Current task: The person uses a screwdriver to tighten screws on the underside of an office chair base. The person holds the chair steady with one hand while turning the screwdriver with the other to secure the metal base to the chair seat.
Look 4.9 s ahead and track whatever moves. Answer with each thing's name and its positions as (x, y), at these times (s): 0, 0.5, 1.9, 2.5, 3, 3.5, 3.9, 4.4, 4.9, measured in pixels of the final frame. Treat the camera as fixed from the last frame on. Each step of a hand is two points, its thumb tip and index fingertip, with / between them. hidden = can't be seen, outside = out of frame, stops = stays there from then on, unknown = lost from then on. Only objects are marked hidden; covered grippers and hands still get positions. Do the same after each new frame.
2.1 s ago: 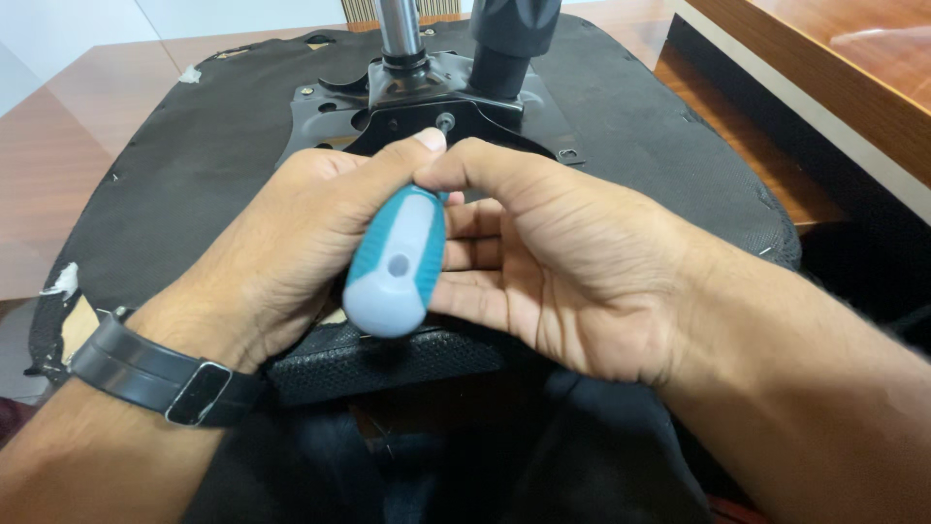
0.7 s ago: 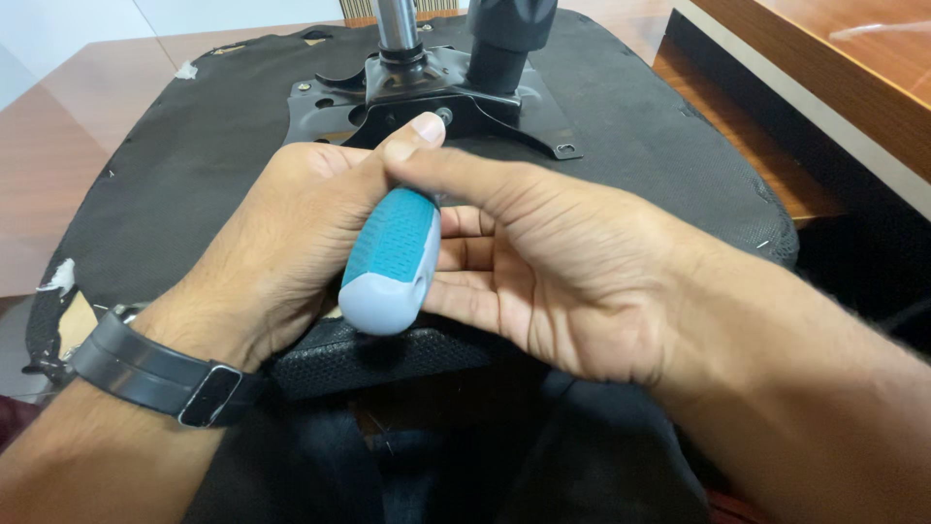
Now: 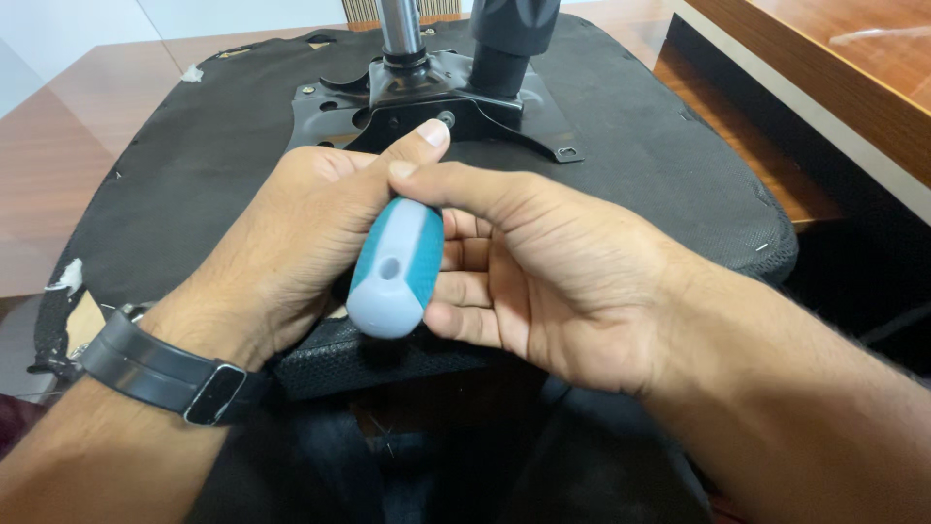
teal and grey screwdriver: (404, 242) (413, 241) (428, 246) (395, 256) (404, 259) (435, 255) (416, 258) (443, 257) (423, 254)
left hand: (419, 132)/(432, 226) (418, 126)/(438, 228) (428, 133)/(417, 241) (422, 149)/(426, 236) (429, 144)/(426, 243) (434, 147)/(425, 237) (426, 138)/(408, 229) (435, 151)/(433, 235) (430, 141)/(411, 233)
right hand: (400, 165)/(404, 225) (405, 163)/(406, 222) (442, 177)/(410, 230) (415, 193)/(428, 248) (396, 183)/(403, 251) (430, 179)/(407, 232) (388, 183)/(390, 259) (430, 184)/(404, 230) (405, 183)/(393, 234)

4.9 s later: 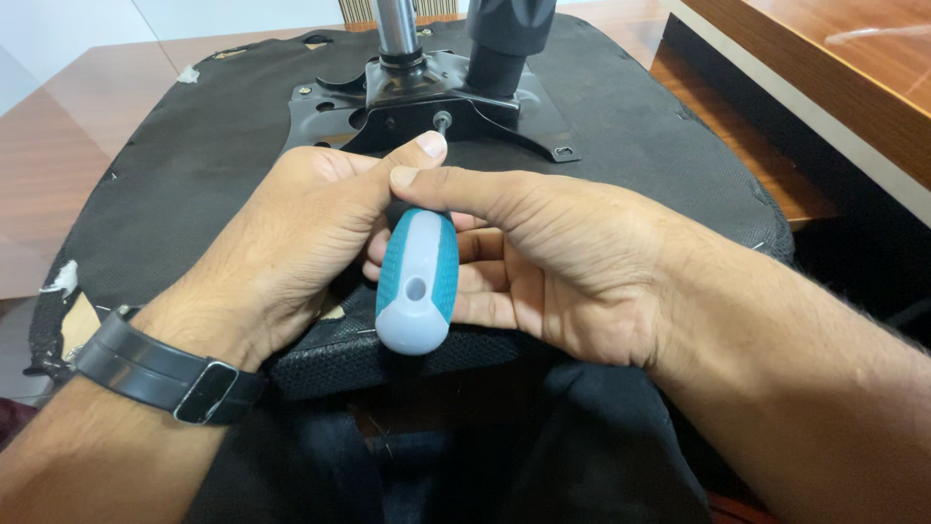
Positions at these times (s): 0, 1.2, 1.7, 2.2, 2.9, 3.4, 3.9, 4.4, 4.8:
teal and grey screwdriver: (422, 250) (420, 257) (411, 249) (424, 250) (400, 248) (426, 248) (419, 246) (434, 243) (407, 249)
left hand: (428, 138)/(410, 230) (426, 146)/(418, 227) (430, 127)/(416, 218) (428, 150)/(422, 240) (420, 135)/(432, 214) (430, 147)/(424, 237) (424, 130)/(402, 230) (427, 139)/(419, 242) (430, 133)/(440, 223)
right hand: (404, 180)/(392, 231) (405, 194)/(395, 237) (409, 165)/(410, 240) (432, 183)/(415, 222) (398, 158)/(423, 242) (430, 170)/(410, 230) (408, 170)/(405, 229) (426, 161)/(400, 217) (405, 176)/(421, 246)

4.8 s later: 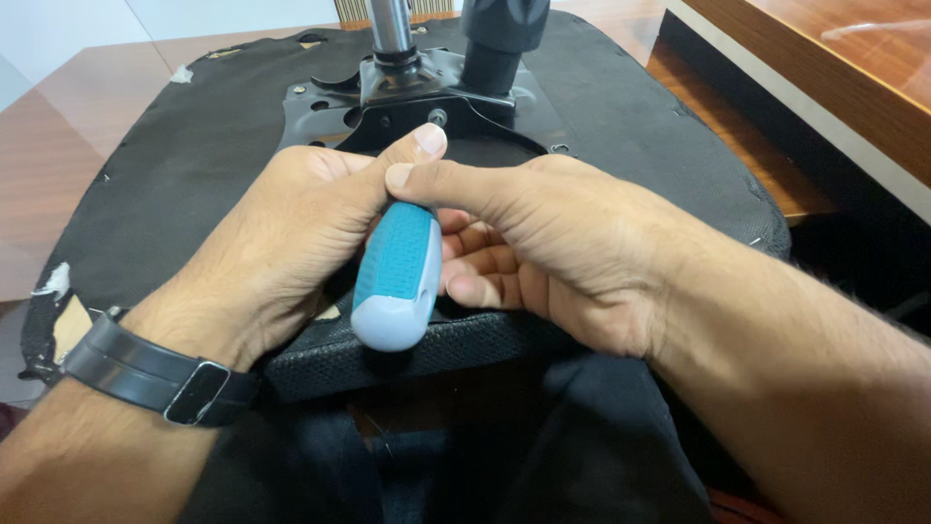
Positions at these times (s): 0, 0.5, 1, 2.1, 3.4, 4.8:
teal and grey screwdriver: (403, 247) (410, 254) (408, 247) (412, 246) (405, 257) (422, 241)
left hand: (424, 130)/(436, 221) (434, 131)/(442, 239) (419, 136)/(414, 227) (421, 132)/(408, 227) (427, 145)/(431, 230) (429, 130)/(419, 230)
right hand: (399, 174)/(417, 245) (396, 181)/(412, 260) (403, 166)/(413, 251) (404, 166)/(417, 251) (390, 191)/(418, 279) (400, 164)/(389, 224)

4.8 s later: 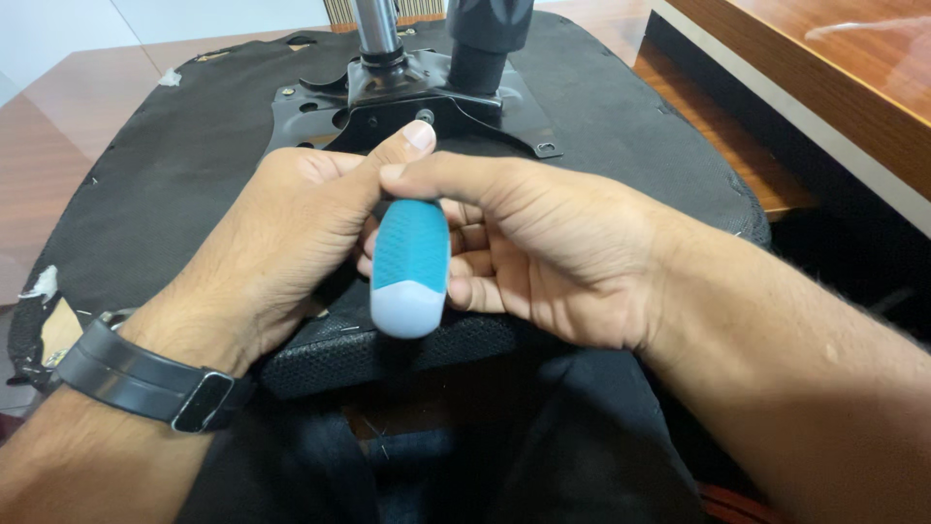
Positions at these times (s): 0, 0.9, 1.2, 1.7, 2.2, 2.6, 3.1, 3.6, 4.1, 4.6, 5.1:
left hand: (417, 130)/(409, 229) (400, 148)/(401, 232) (407, 138)/(423, 221) (399, 119)/(414, 224) (404, 138)/(407, 239) (409, 143)/(409, 239) (397, 132)/(409, 224) (410, 140)/(400, 241) stops
right hand: (388, 164)/(378, 223) (388, 169)/(393, 251) (389, 164)/(386, 230) (377, 169)/(396, 241) (388, 174)/(398, 249) (384, 164)/(372, 229) (380, 171)/(402, 244) (402, 156)/(383, 221) (390, 166)/(388, 235) (404, 171)/(389, 221) (405, 165)/(400, 226)

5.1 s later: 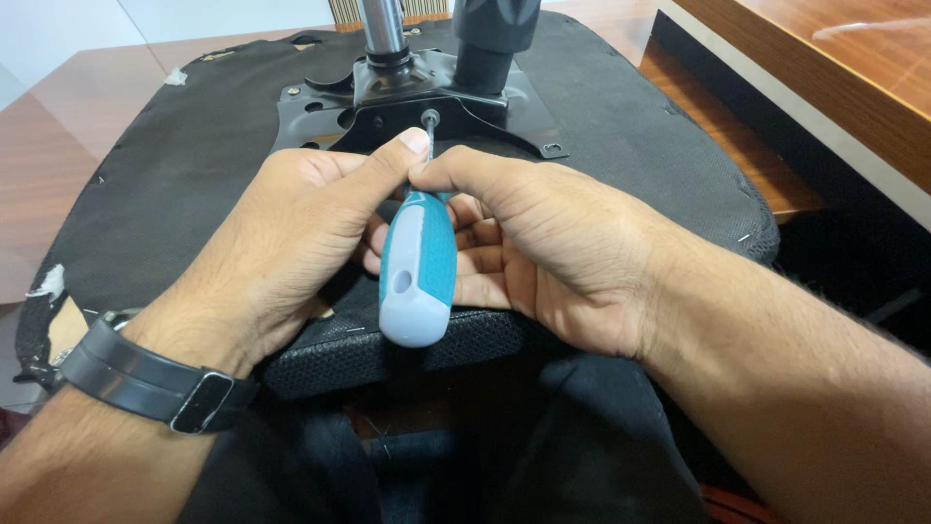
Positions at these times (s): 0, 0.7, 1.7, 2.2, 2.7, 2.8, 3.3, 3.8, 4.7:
teal and grey screwdriver: (420, 243) (409, 246) (420, 239) (415, 239) (404, 240) (398, 248) (406, 250) (412, 243) (417, 243)
right hand: (413, 166)/(408, 226) (399, 175)/(414, 247) (424, 174)/(416, 226) (394, 162)/(417, 251) (415, 165)/(420, 226) (386, 175)/(406, 266) (397, 175)/(400, 263) (416, 171)/(409, 225) (406, 168)/(411, 242)

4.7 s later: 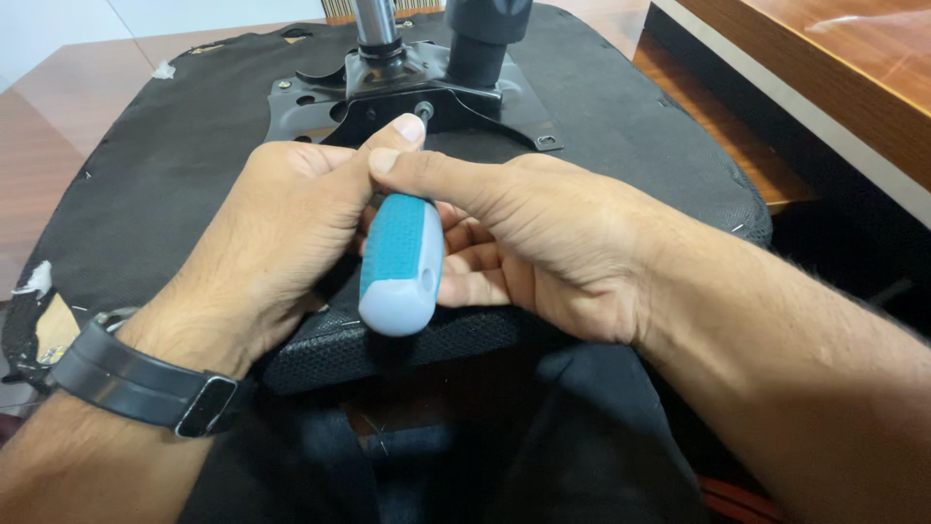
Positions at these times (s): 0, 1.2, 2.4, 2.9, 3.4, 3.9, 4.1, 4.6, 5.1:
teal and grey screwdriver: (404, 239) (387, 241) (382, 248) (389, 253) (384, 248) (400, 249) (394, 244) (404, 247) (388, 245)
left hand: (406, 122)/(405, 221) (403, 122)/(424, 222) (408, 125)/(411, 218) (418, 131)/(421, 227) (409, 124)/(417, 218) (415, 127)/(431, 224) (429, 121)/(451, 228) (399, 110)/(414, 223) (403, 127)/(419, 221)
right hand: (393, 163)/(399, 238) (376, 162)/(396, 253) (393, 181)/(407, 246) (374, 181)/(392, 262) (380, 159)/(390, 263) (397, 147)/(394, 240) (335, 165)/(403, 281) (371, 162)/(379, 247) (382, 180)/(414, 262)

